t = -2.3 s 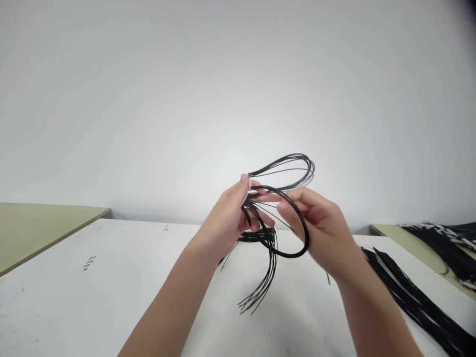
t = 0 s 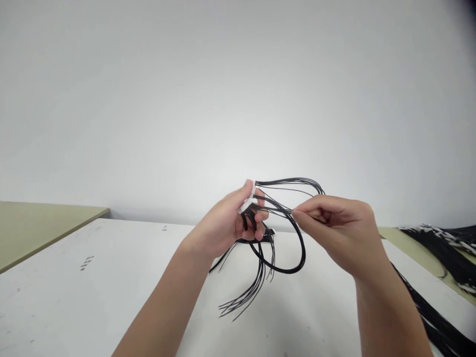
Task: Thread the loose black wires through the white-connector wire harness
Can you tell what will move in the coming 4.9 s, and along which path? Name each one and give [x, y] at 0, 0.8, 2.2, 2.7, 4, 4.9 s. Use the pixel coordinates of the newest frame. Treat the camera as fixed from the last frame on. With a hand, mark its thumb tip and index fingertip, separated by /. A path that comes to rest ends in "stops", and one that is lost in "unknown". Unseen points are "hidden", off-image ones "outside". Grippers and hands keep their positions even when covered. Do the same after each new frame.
black wire harness with white connectors: [268, 216] [272, 220] [260, 202] [260, 205] [263, 215] [266, 217]
left hand: [256, 181]/[263, 203] [269, 188]/[277, 215] [239, 175]/[252, 188] [242, 178]/[253, 191] [247, 179]/[257, 198] [254, 182]/[262, 206]
right hand: [300, 218]/[299, 226] [289, 206]/[282, 212] [259, 212]/[256, 225] [258, 216]/[260, 230] [421, 174]/[374, 177] [291, 212]/[284, 215]

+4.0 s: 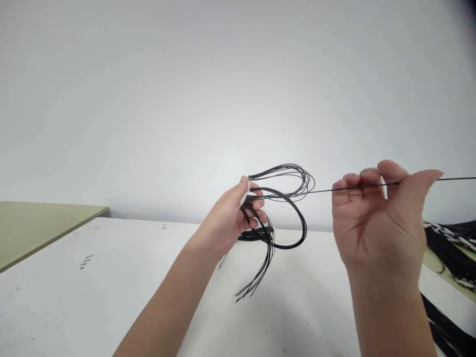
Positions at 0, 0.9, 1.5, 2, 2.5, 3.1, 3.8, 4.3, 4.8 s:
black wire harness with white connectors: [266, 210] [269, 213] [271, 213] [274, 219] [273, 220] [269, 213] [262, 197] [263, 199] [268, 208]
left hand: [249, 174]/[260, 194] [257, 177]/[264, 202] [258, 178]/[265, 202] [265, 182]/[273, 210] [265, 185]/[276, 212] [259, 178]/[265, 198] [240, 169]/[251, 183] [246, 169]/[256, 182] [253, 175]/[262, 190]
right hand: [429, 166]/[380, 171] [294, 208]/[287, 210] [299, 204]/[293, 203] [292, 205]/[290, 207] [283, 205]/[285, 206] [273, 203]/[288, 181] [268, 211]/[266, 221] [271, 206]/[270, 215] [275, 203]/[271, 209]

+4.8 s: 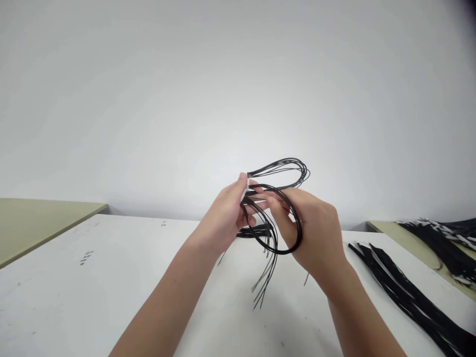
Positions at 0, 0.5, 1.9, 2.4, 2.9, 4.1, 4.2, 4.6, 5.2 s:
black wire harness with white connectors: [265, 206] [263, 207] [268, 211] [268, 212] [272, 215] [275, 216] [275, 216] [264, 205] [258, 197]
left hand: [250, 172]/[260, 188] [245, 172]/[256, 193] [256, 176]/[263, 202] [257, 177]/[261, 205] [265, 181]/[269, 209] [267, 183]/[271, 213] [267, 182]/[269, 212] [249, 170]/[252, 192] [239, 162]/[247, 185]
right hand: [272, 201]/[269, 207] [362, 176]/[354, 176] [298, 209]/[296, 219] [293, 206]/[290, 210] [286, 198]/[284, 205] [284, 197]/[281, 205] [282, 197]/[279, 204] [337, 184]/[335, 193] [430, 163]/[432, 172]

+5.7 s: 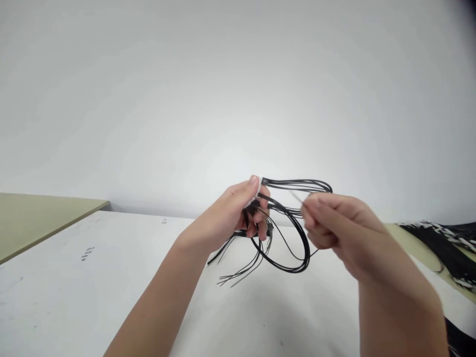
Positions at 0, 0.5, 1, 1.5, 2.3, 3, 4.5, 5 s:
black wire harness with white connectors: [271, 212] [275, 217] [276, 219] [275, 218] [270, 205] [267, 199] [271, 200] [272, 201]
left hand: [259, 176]/[265, 205] [268, 182]/[274, 215] [272, 184]/[276, 218] [271, 185]/[270, 219] [252, 172]/[254, 194] [245, 170]/[250, 191] [249, 168]/[257, 192] [246, 166]/[257, 190]
right hand: [308, 199]/[316, 228] [284, 198]/[291, 233] [281, 197]/[290, 230] [275, 197]/[269, 221] [301, 199]/[315, 189] [307, 187]/[326, 175] unknown

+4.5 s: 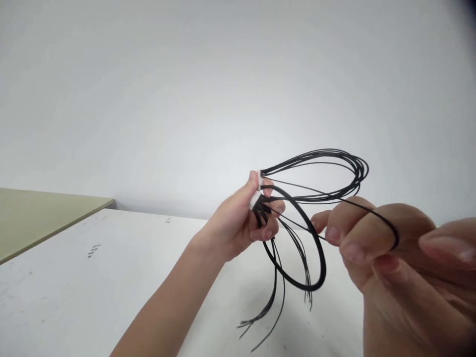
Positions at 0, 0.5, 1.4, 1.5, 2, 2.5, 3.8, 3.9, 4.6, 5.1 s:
black wire harness with white connectors: [286, 204] [286, 205] [283, 224] [283, 224] [282, 225] [285, 226] [290, 232] [290, 232] [291, 227] [290, 219]
left hand: [260, 170]/[267, 194] [256, 167]/[267, 193] [285, 190]/[289, 217] [286, 191]/[290, 218] [288, 195]/[286, 216] [288, 199]/[288, 215] [287, 192]/[276, 209] [287, 191]/[277, 209] [291, 192]/[283, 208] [290, 196]/[278, 210]

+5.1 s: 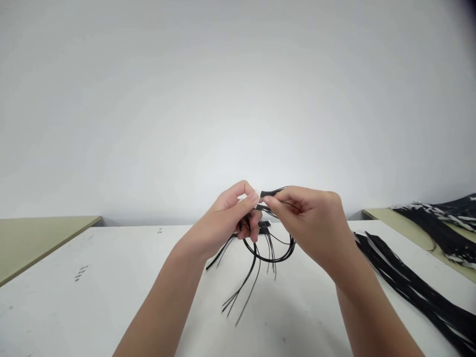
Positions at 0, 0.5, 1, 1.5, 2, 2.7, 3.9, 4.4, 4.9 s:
black wire harness with white connectors: [263, 216] [262, 214] [247, 186] [254, 192] [255, 221] [253, 207] [259, 214] stops
left hand: [261, 194]/[253, 209] [258, 195]/[258, 202] [199, 168]/[201, 162] [200, 166]/[215, 169] [247, 188]/[260, 202] [229, 172]/[244, 190] [234, 180]/[259, 198] [235, 178]/[262, 199] [237, 179]/[264, 198]
right hand: [272, 202]/[282, 220] [273, 197]/[275, 205] [315, 178]/[324, 164] [326, 174]/[325, 165] [271, 200]/[259, 181] [289, 180]/[296, 168] [304, 182]/[306, 161] [300, 197]/[306, 185] [300, 195]/[305, 182]

